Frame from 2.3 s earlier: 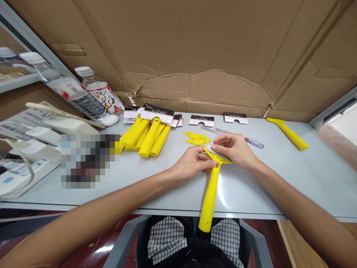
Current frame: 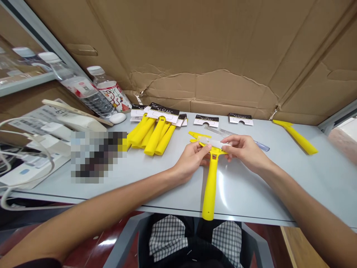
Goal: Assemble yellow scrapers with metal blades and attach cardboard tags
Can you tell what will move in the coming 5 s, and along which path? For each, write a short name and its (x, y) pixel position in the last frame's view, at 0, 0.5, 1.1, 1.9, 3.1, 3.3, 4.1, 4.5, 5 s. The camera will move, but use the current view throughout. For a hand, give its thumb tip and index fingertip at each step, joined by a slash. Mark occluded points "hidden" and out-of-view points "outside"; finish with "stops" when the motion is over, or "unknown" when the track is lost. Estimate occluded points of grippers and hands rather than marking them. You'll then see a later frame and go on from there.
yellow scraper handle: (211, 180) (208, 180) (208, 178) (215, 173) (215, 169) stops
metal scraper blade: (216, 144) (211, 144) (211, 142) (215, 139) stops
left hand: (218, 144)/(215, 151) (211, 143)/(210, 148) (210, 143)/(210, 147) (203, 139)/(206, 141) stops
right hand: (219, 148)/(220, 144) (220, 143)/(220, 144) (219, 144)/(220, 144) (224, 141)/(227, 136) (223, 140)/(226, 142) stops

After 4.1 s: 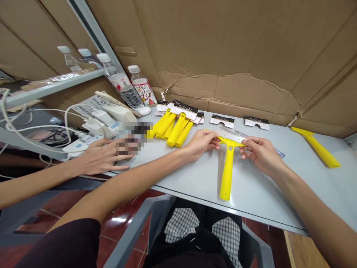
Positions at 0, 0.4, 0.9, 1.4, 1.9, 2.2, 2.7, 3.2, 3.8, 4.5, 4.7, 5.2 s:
metal scraper blade: (231, 136) (232, 137) (233, 138) (233, 138) (238, 137) (239, 137) (237, 137) (237, 137) (236, 137) (243, 141) hidden hidden
yellow blade cover plate: (209, 137) (209, 137) (209, 137) (209, 137) (209, 137) (219, 141) (218, 135) (215, 129) (216, 122) (227, 135) (230, 138) (232, 140)
left hand: (219, 134)/(221, 138) (218, 134)/(221, 138) (219, 135)/(221, 139) (219, 136)/(221, 139) (212, 130)/(216, 129) (219, 144)/(220, 142) (216, 139)/(220, 136) (210, 130)/(216, 115) (211, 124)/(207, 113) (219, 131)/(218, 124) (222, 134)/(220, 130) (222, 134)/(219, 133)

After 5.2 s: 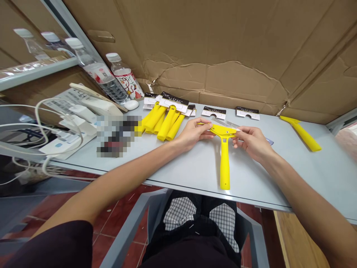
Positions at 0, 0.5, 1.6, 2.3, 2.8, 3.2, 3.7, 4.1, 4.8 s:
metal scraper blade: hidden hidden (226, 129) (220, 136) (218, 136) (226, 137) stops
yellow blade cover plate: (223, 130) (223, 130) (206, 126) (204, 129) (202, 122) (210, 123) (215, 129) (216, 131) (211, 135)
screwdriver with clear blue handle: (269, 141) (269, 141) (269, 141) (269, 141) (269, 141) (259, 136) (255, 132) (256, 133) (244, 137)
left hand: (214, 125)/(210, 125) (213, 126)/(210, 124) (201, 132)/(207, 132) (204, 136)/(210, 129) (197, 125)/(204, 120) (211, 126)/(210, 126) (218, 134)/(215, 131) (219, 136)/(217, 134) (213, 139)/(218, 136)
right hand: (231, 134)/(232, 134) (231, 134)/(237, 128) (230, 132)/(232, 129) (228, 137)/(231, 134) (229, 140)/(227, 138) (255, 123)/(254, 124) (247, 131)/(244, 127) (260, 134)/(258, 134) (236, 138)/(230, 139)

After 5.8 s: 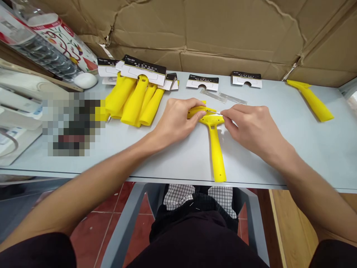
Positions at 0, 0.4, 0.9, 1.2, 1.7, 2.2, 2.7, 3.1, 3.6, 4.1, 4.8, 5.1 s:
yellow scraper handle: (216, 146) (216, 146) (216, 146) (216, 146) (216, 146) (216, 146) (216, 146) (216, 146) (210, 144) (207, 135) (201, 122) (207, 131)
yellow blade cover plate: (202, 110) (216, 118) (212, 110) (216, 109) (196, 104) (193, 97) (193, 99) (197, 104) (193, 104) (188, 103) stops
screwdriver with clear blue handle: (230, 115) (229, 115) (228, 114) (228, 114) (248, 108) (258, 108) (260, 106) (285, 112) stops
left hand: (203, 112)/(205, 109) (210, 117)/(214, 118) (214, 112)/(216, 108) (212, 115)/(213, 113) (199, 111)/(200, 102) (199, 105)/(196, 96) (190, 103)/(194, 97) (192, 105)/(203, 97) (201, 114)/(203, 116) (217, 116)/(216, 112) (205, 103)/(204, 104) (210, 112)/(210, 110)
right hand: (231, 116)/(225, 124) (226, 122)/(221, 128) (227, 116)/(226, 121) (226, 117)/(226, 121) (248, 106)/(242, 110) (263, 109)/(260, 109) (262, 108)/(261, 103) (222, 118)/(217, 117) (226, 124)/(219, 119) (222, 115)/(217, 107) (215, 112)/(213, 119) (239, 107)/(234, 112)

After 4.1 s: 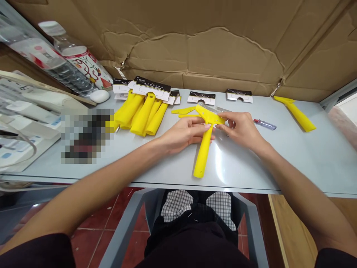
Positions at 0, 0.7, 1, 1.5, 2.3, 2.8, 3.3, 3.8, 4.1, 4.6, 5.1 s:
yellow scraper handle: (205, 143) (199, 132) (205, 140) (204, 138) (206, 145) (207, 149) (206, 149) (206, 150) (205, 150) (205, 150) (207, 153)
metal scraper blade: (215, 125) (217, 125) (217, 125) (215, 125) (219, 110) (223, 108) (228, 104) (233, 107) (234, 104) (224, 113) (213, 117)
left hand: (213, 127)/(213, 124) (204, 116)/(203, 117) (208, 123)/(207, 122) (207, 123)/(206, 121) (213, 129)/(213, 123) (214, 133)/(216, 126) (215, 135)/(217, 127) (215, 135)/(216, 127) (216, 135)/(215, 129) (216, 136)/(216, 129) (217, 137)/(218, 130)
right hand: (218, 126)/(214, 119) (212, 123)/(210, 129) (233, 119)/(229, 123) (220, 126)/(217, 125) (224, 113)/(228, 115) (226, 113)/(225, 103) (225, 115)/(229, 112) (221, 115)/(230, 113) (227, 112)/(235, 112) (223, 117)/(223, 109) (216, 119)/(216, 119)

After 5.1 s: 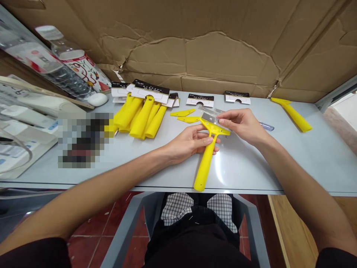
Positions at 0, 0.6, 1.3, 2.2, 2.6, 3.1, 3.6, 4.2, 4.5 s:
yellow scraper handle: (207, 155) (208, 156) (208, 158) (206, 162) (206, 160) (209, 155) (213, 153) (221, 145) (222, 147)
metal scraper blade: (213, 120) (212, 122) (213, 122) (210, 128) (210, 126) (209, 122) (211, 120) (215, 115) (216, 116)
left hand: (217, 139)/(218, 131) (217, 140)/(218, 131) (219, 143)/(220, 133) (204, 125)/(207, 132) (203, 124)/(208, 129) (200, 122)/(204, 124) (202, 121)/(204, 123) (197, 126)/(199, 122) (191, 125)/(198, 118)
right hand: (215, 121)/(215, 121) (213, 125)/(214, 123) (215, 126)/(216, 125) (213, 127)/(211, 127) (219, 130)/(217, 124) (215, 127)/(217, 124) (220, 124)/(220, 116) (227, 120)/(230, 110) (226, 120)/(229, 111)

